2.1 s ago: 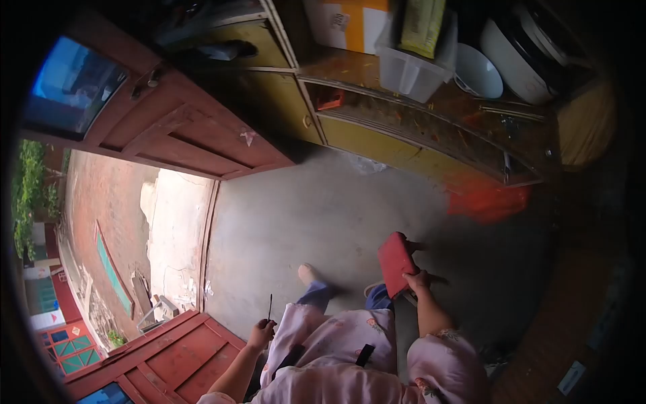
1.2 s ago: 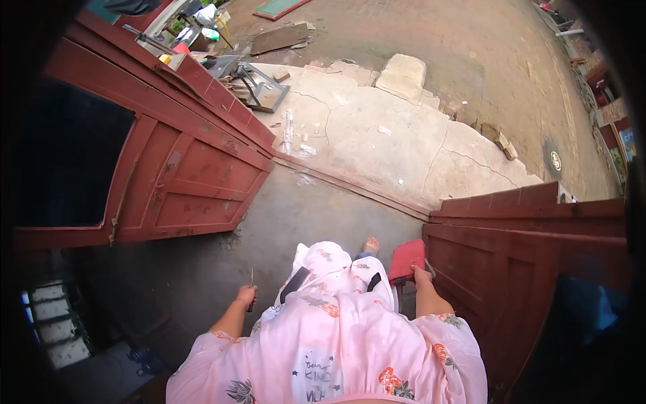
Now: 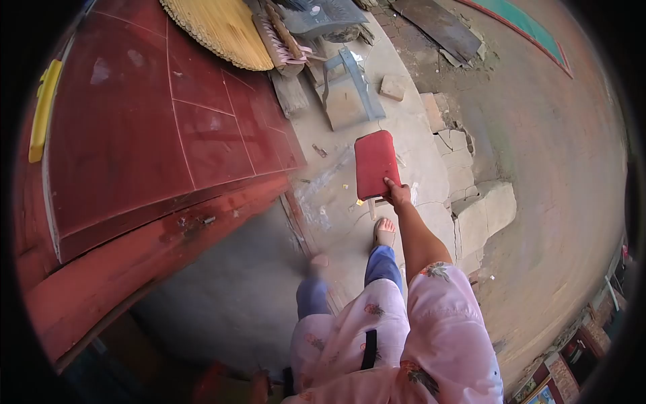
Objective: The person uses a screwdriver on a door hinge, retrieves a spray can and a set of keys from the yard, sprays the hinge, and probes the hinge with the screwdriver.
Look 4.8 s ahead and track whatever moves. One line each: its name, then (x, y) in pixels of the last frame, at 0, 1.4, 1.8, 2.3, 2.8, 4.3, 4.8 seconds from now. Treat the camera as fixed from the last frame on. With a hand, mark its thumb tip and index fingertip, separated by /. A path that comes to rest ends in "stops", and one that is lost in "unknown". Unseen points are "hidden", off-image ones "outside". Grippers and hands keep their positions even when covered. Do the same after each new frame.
small stool with red padded seat: (376, 166) (393, 216) hidden hidden hidden hidden hidden
black-handled screwdriver: hidden hidden (503, 359) (500, 359) (490, 378) outside outside
left hand: (267, 368)/(268, 372) (404, 392)/(404, 391) (495, 356)/(496, 356) (500, 358)/(499, 357) (487, 380)/(487, 377) outside outside
right hand: (387, 180)/(394, 187) (382, 220)/(379, 218) (346, 249)/(348, 249) (378, 332)/(378, 325) (405, 402)/(406, 397) outside outside

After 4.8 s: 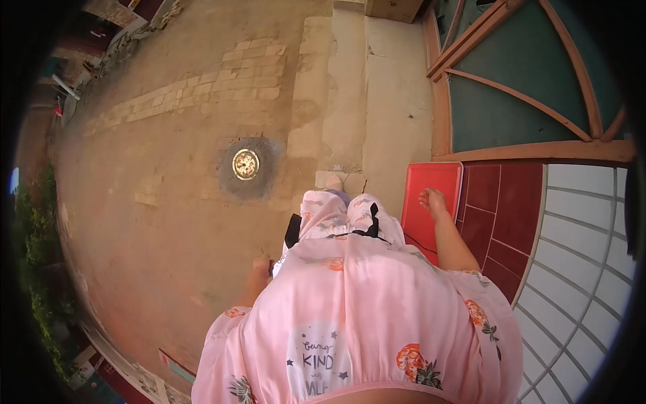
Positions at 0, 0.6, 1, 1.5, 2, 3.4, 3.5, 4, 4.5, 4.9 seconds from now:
black-handled screwdriver: (272, 266) (269, 82) (264, 16) outside hidden outside outside outside outside outside
left hand: (269, 256)/(271, 257) (273, 82)/(272, 86) (262, 72)/(263, 75) outside outside outside outside outside outside outside
right hand: (427, 189)/(423, 189) (415, 105)/(412, 108) outside (356, 28)/(355, 30) outside outside outside outside outside outside

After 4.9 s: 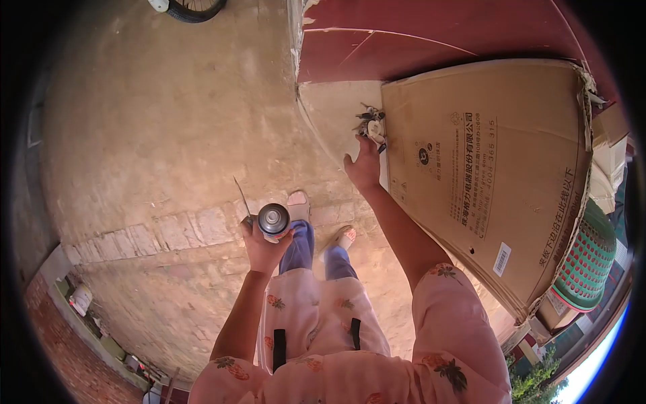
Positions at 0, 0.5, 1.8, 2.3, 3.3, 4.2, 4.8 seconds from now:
black-handled screwdriver: (248, 214) (264, 242) (468, 399) (505, 365) (551, 264) (582, 235) (588, 203)
blue spray can: (274, 221) (283, 248) outside (493, 376) (544, 268) (578, 239) (585, 206)
bunch of keys with round tag: (371, 125) (370, 121) (462, 379) (489, 364) (535, 317) (551, 280) (569, 255)
left hand: (290, 233)/(268, 216) (300, 257)/(281, 243) outside/(466, 403) (485, 381)/(501, 370) (542, 274)/(545, 264) (577, 243)/(579, 237) (585, 211)/(586, 204)
right hand: (346, 158)/(356, 137) (368, 133)/(374, 122) (463, 382)/(461, 378) (490, 368)/(495, 359) (536, 318)/(537, 315) (551, 280)/(551, 279) (569, 255)/(570, 254)

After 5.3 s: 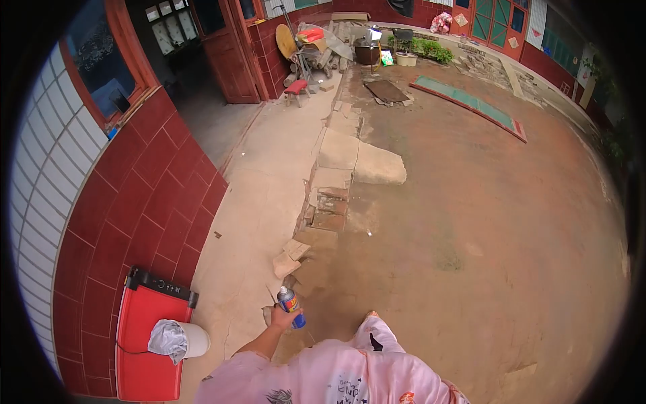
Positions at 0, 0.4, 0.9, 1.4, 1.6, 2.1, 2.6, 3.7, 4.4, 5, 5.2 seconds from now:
black-handled screwdriver: (275, 303) (268, 279) (292, 103) (265, 96) (258, 98) (242, 65) (254, 41) (254, 31) (249, 42) (244, 28) (236, 12)
blue spray can: (292, 307) (281, 271) (301, 105) (277, 97) (268, 97) (250, 65) (263, 41) (260, 30) (270, 22) (269, 14) (263, 6)
bunch of keys with round tag: (415, 317) (413, 185) (419, 164) (333, 66) (315, 60) (296, 35) (273, 14) (253, 23) stops
left hand: (300, 311)/(286, 304) (296, 263)/(279, 271) (306, 105)/(300, 106) (282, 94)/(273, 99) (273, 94)/(264, 100) (255, 62)/(247, 67) (267, 40)/(261, 43) (264, 29)/(260, 30) (255, 40)/(254, 41) (250, 27)/(245, 27) (242, 12)/(237, 11)
right hand: (435, 369)/(428, 369) (416, 175)/(411, 178) (419, 157)/(415, 159) (332, 59)/(330, 61) (312, 54)/(311, 55) (294, 28)/(292, 30) (271, 9)/(270, 10) (258, 19)/(256, 19) (269, 20)/(271, 20) (268, 12)/(271, 12) (262, 4)/(266, 3)

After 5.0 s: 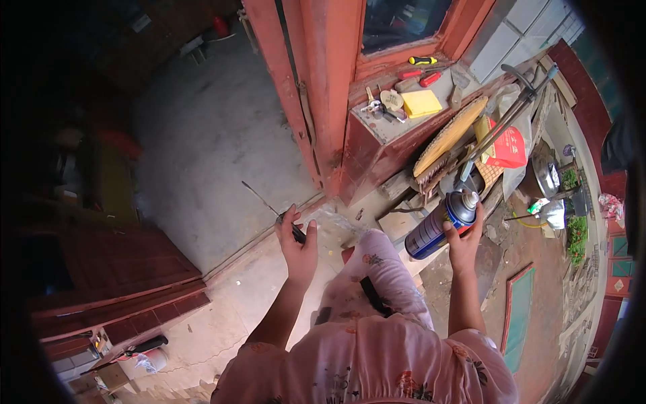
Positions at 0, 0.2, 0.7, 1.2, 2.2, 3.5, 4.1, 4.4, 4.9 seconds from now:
black-handled screwdriver: (280, 216) (259, 89) outside outside outside (225, 245) (240, 262) (241, 266) (244, 276)
blue spray can: (441, 224) (479, 148) hidden hidden outside (330, 197) (329, 190) (330, 191) (329, 197)
left hand: (310, 222)/(293, 204) (322, 96)/(282, 71) outside outside outside (235, 257)/(235, 252) (247, 274)/(248, 271) (249, 278)/(249, 276) (252, 285)/(252, 283)
right hand: (445, 222)/(470, 195) (486, 142)/(513, 111) unknown

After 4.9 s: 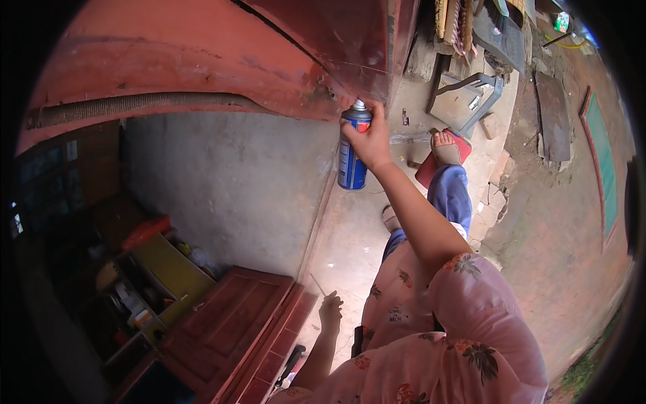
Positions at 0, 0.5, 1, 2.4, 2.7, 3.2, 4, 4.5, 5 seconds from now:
black-handled screwdriver: (323, 293) (326, 297) (296, 279) hidden hidden hidden hidden hidden hidden
blue spray can: (354, 146) (357, 147) (452, 215) hidden hidden hidden hidden hidden hidden
left hand: (337, 299)/(336, 293) (341, 303)/(339, 297) (316, 283)/(312, 274) unknown
right hand: (345, 122)/(363, 102) (346, 125)/(363, 102) (448, 189)/(470, 139) unknown

